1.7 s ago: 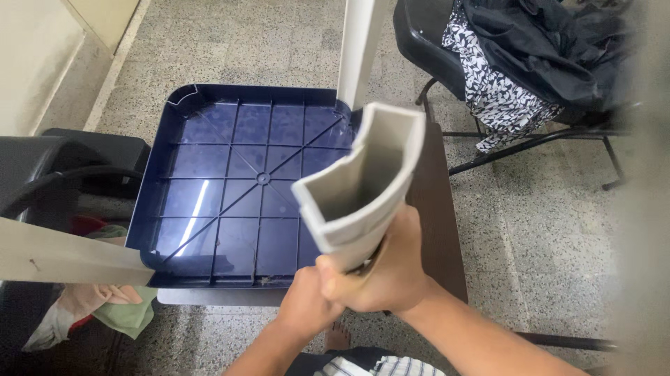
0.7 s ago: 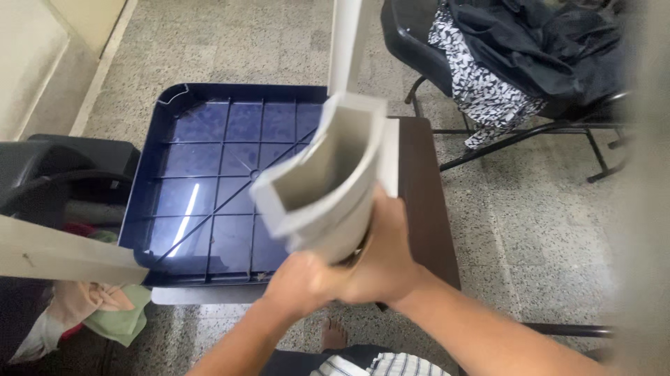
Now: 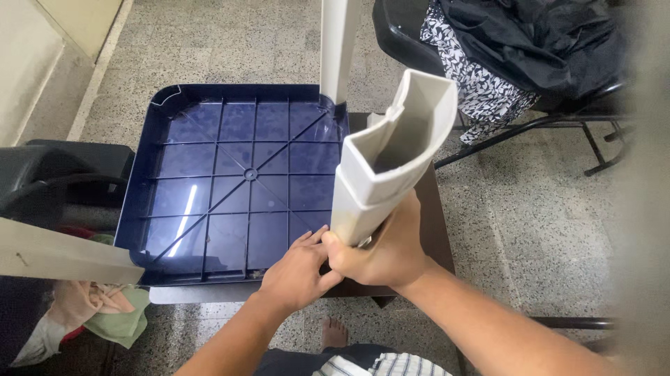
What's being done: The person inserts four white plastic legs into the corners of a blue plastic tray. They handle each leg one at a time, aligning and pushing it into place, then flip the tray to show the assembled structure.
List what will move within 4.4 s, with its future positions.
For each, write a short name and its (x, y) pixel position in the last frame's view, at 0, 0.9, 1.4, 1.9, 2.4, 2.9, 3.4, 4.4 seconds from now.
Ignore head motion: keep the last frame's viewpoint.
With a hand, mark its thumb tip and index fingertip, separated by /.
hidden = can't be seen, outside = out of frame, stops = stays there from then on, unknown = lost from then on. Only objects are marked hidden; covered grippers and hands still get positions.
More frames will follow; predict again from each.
white plastic leg: (382, 178) (425, 130) (371, 167) (389, 216) (414, 159) (452, 143) (298, 251) (376, 197)
left hand: (341, 273)/(342, 248) (324, 242)/(317, 232) (254, 205)/(266, 239) (283, 192)/(278, 237) (304, 287)/(280, 230) (307, 288)/(283, 230) (293, 289)/(286, 232) (304, 287)/(279, 228)
right hand: (337, 232)/(348, 194) (389, 140)/(409, 122) (392, 163)/(389, 166) (381, 241)/(370, 199) (402, 195)/(406, 164) (363, 206)/(379, 180) (290, 274)/(320, 219) (313, 246)/(325, 238)

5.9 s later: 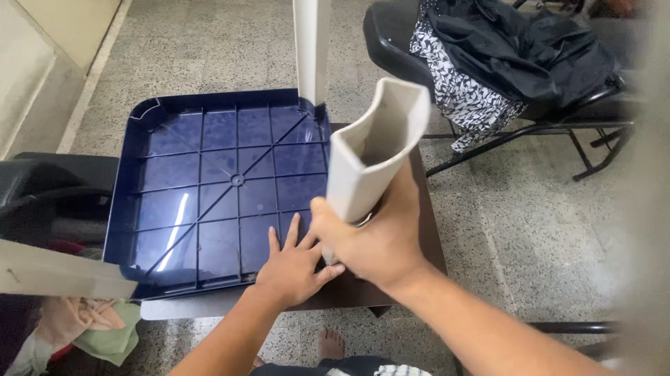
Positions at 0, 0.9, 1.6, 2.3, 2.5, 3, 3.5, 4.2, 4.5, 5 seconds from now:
white plastic leg: (368, 162) (375, 180) (375, 172) (379, 162) (387, 159) (380, 165) (384, 167) (390, 156) (357, 184) (348, 210)
left hand: (341, 272)/(330, 242) (340, 272)/(327, 229) (337, 271)/(326, 228) (360, 262)/(353, 206) (381, 226)/(383, 196) (385, 221)/(394, 167) (388, 230)/(396, 178) (400, 245)/(413, 155) (366, 238)/(383, 207) (363, 241)/(378, 209)
right hand: (320, 198)/(354, 145) (316, 212)/(339, 188) (314, 210)/(339, 173) (319, 193)/(375, 122) (325, 188)/(369, 135) (321, 188)/(366, 131) (325, 182)/(370, 133) (332, 182)/(378, 123) (336, 119)/(347, 4) (235, 151)/(276, 94)

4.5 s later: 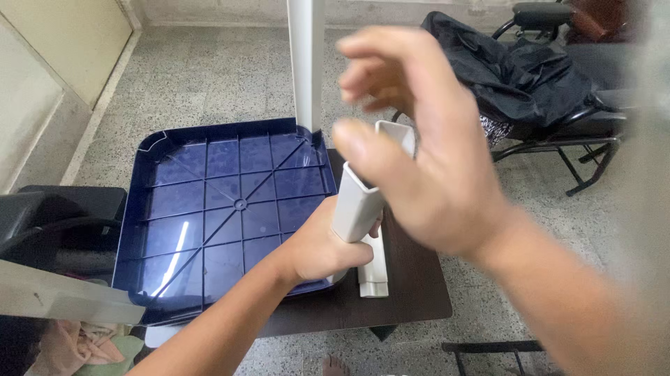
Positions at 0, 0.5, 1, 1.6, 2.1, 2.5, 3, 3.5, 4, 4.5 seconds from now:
white plastic leg: (356, 204) (348, 226) (349, 228) (347, 232) (343, 230) (360, 195) (356, 195) (363, 191) stops
white plastic leg: (373, 261) (373, 261) (373, 261) (373, 261) (373, 261) (373, 261) (373, 261) (370, 238) (385, 237) (379, 222)
left hand: (365, 253)/(380, 224) (363, 256)/(376, 226) (366, 253)/(377, 229) (365, 248)/(376, 223) (361, 256)/(374, 228) (337, 294)/(323, 247) (322, 286)/(315, 271) (324, 300)/(301, 271) (317, 282)/(304, 295) (270, 283)/(272, 298)
right hand: (339, 146)/(346, 61) (255, 173)/(286, 125) (181, 179)/(235, 55) (242, 189)/(288, 115) (249, 164)/(283, 116) (340, 220)/(345, 132) (353, 233)/(349, 174) (366, 274)/(391, 230) (381, 288)/(406, 252) (392, 276)/(401, 265)

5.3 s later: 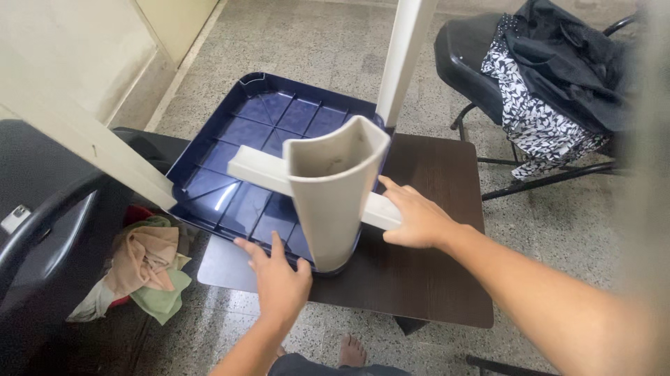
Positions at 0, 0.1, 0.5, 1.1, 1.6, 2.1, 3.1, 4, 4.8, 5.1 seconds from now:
blue plastic tray: (272, 151) (267, 134) (301, 162) (311, 171) (310, 170) (317, 170) (262, 163) (257, 180) (300, 179) (298, 181)
white plastic leg: (285, 178) (257, 177) (308, 224) (331, 212) (320, 227) (308, 272) (268, 270) (414, 184) (348, 151) (321, 205)
left hand: (300, 260)/(273, 231) (294, 255)/(275, 224) (268, 252)/(265, 235) (328, 298)/(328, 291) (297, 267)/(297, 262) (292, 263)/(294, 238) (259, 229)/(265, 215) (389, 283)/(384, 228) (313, 304)/(318, 267) (298, 301)/(311, 278)
right hand: (390, 236)/(382, 198) (385, 233)/(377, 195) (365, 262)/(366, 231) (402, 263)/(400, 229) (384, 285)/(388, 251) (402, 334)/(392, 283) (396, 321)/(382, 270) (414, 270)/(430, 249) (401, 240)/(409, 189) (395, 266)/(390, 227)

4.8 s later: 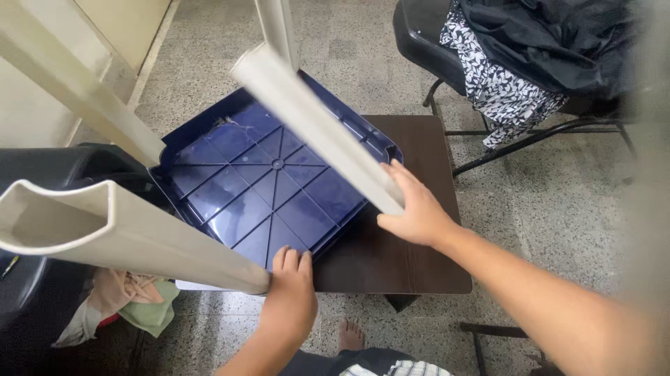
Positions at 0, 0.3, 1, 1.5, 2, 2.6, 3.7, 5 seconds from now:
white plastic leg: (322, 134) (302, 191) (309, 205) (321, 195) (433, 109) (389, 169) (432, 169) (432, 152)
left hand: (304, 289)/(305, 253) (289, 288)/(299, 264) (236, 266)/(252, 226) (290, 208)/(290, 190) (383, 215)/(380, 191) (364, 262)/(369, 232) (372, 267)/(376, 232) (384, 256)/(383, 233)
right hand: (384, 217)/(387, 166) (380, 243)/(372, 206) (336, 284)/(343, 262) (403, 224)/(402, 167) (356, 178)/(395, 137) (341, 231)/(360, 186) (359, 226)/(380, 196) (368, 211)/(398, 165)

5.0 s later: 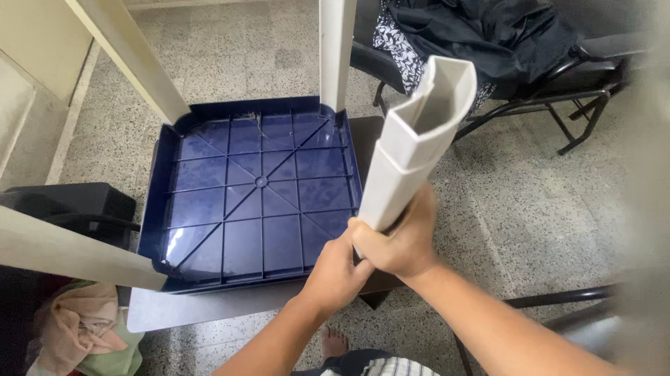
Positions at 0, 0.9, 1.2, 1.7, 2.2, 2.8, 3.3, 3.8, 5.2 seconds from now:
white plastic leg: (406, 151) (325, 157) (342, 206) (381, 113) (388, 143) (434, 178) (433, 182) (453, 166) (417, 176)
left hand: (374, 257)/(369, 235) (303, 221)/(309, 210) (314, 205)/(322, 207) (343, 196)/(358, 174) (370, 260)/(371, 233) (366, 279)/(357, 268) (362, 279)/(356, 268) (364, 276)/(361, 254) (375, 275)/(363, 246)
right hand: (356, 215)/(378, 168) (370, 200)/(358, 131) (367, 207)/(359, 175) (358, 176)/(365, 143) (336, 223)/(356, 189) (348, 244)/(364, 226) (349, 240)/(367, 228) (355, 235)/(374, 222) (352, 224)/(379, 175)

